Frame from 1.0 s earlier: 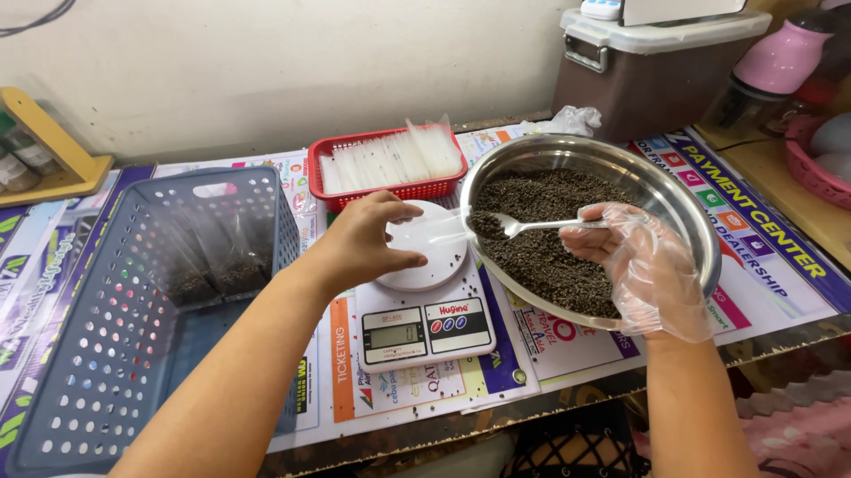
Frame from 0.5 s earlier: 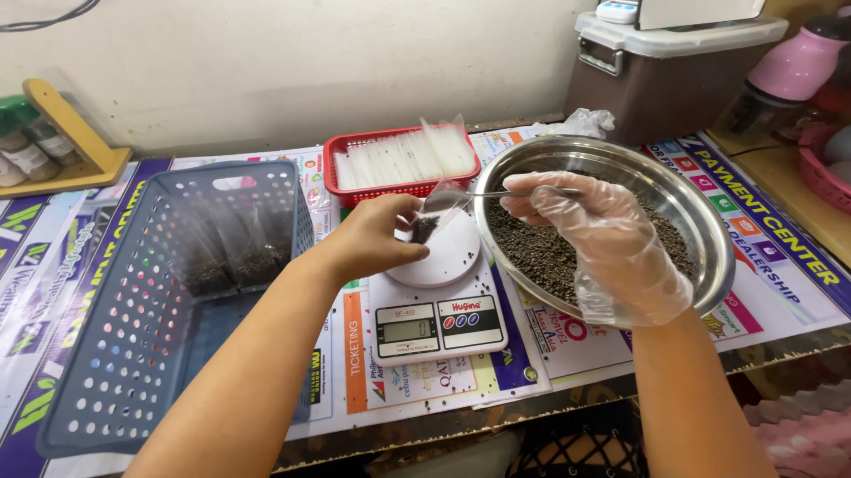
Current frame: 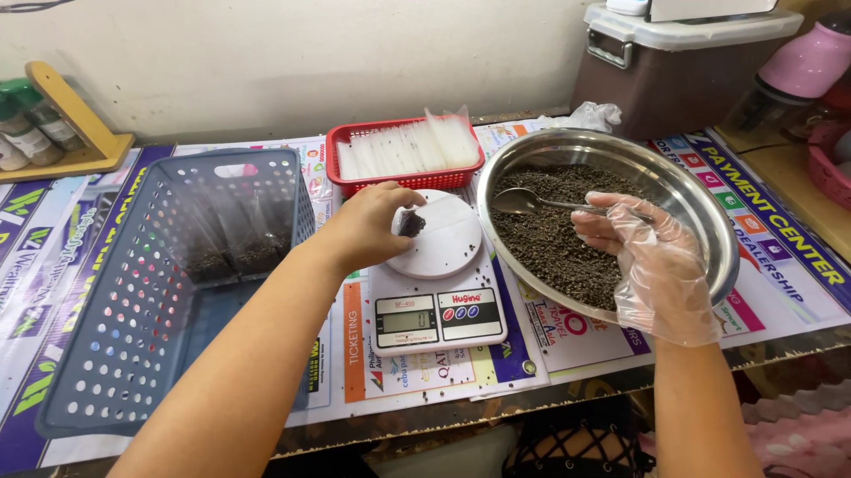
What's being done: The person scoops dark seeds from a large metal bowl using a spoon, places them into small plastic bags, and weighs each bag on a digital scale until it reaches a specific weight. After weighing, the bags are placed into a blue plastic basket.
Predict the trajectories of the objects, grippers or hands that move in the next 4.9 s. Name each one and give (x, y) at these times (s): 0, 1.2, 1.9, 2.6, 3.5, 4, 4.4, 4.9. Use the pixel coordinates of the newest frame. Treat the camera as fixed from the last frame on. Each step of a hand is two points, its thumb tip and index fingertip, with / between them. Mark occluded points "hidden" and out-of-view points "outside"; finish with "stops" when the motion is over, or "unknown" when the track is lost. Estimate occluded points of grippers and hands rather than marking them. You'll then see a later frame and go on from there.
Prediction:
metal spoon: (561, 206) (558, 214) (561, 217) (571, 216) (582, 206) (483, 203) (593, 195) (582, 222)
left hand: (404, 245)/(422, 206) (396, 198)/(403, 178) (409, 247)/(423, 202) (413, 242)/(422, 204) (415, 244)/(427, 203) (419, 245)/(427, 215) (413, 247)/(426, 213) (418, 246)/(430, 208)
right hand: (616, 217)/(591, 201) (607, 219)/(587, 209) (604, 221)/(584, 212) (616, 216)/(598, 206) (657, 198)/(625, 196) (506, 198)/(497, 194) (640, 197)/(630, 191) (613, 217)/(611, 214)

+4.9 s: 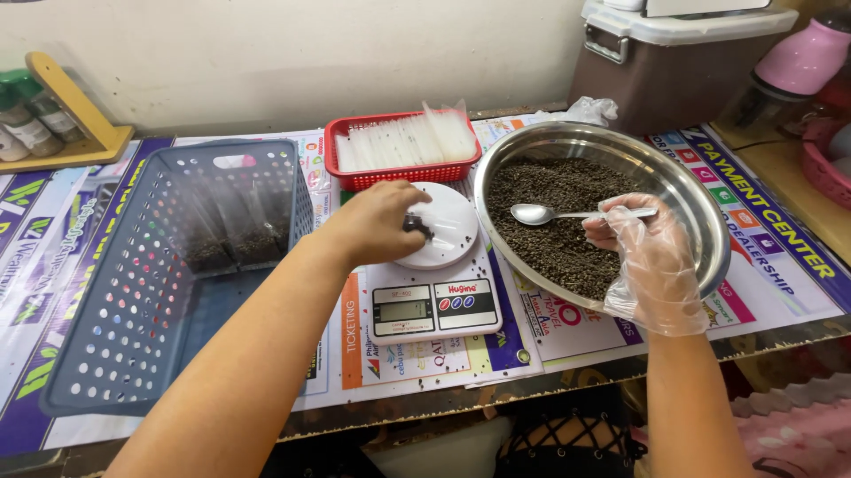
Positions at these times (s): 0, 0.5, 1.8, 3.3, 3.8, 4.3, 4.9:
small clear plastic seed bag: (427, 228) (419, 233) (413, 204) (402, 196) (418, 201) (408, 212) (416, 203)
left hand: (415, 237)/(428, 200) (390, 182)/(414, 158) (418, 209)/(418, 187) (405, 178)/(431, 175) (424, 186)/(422, 193) (417, 201)/(418, 198) (415, 198)/(414, 202)

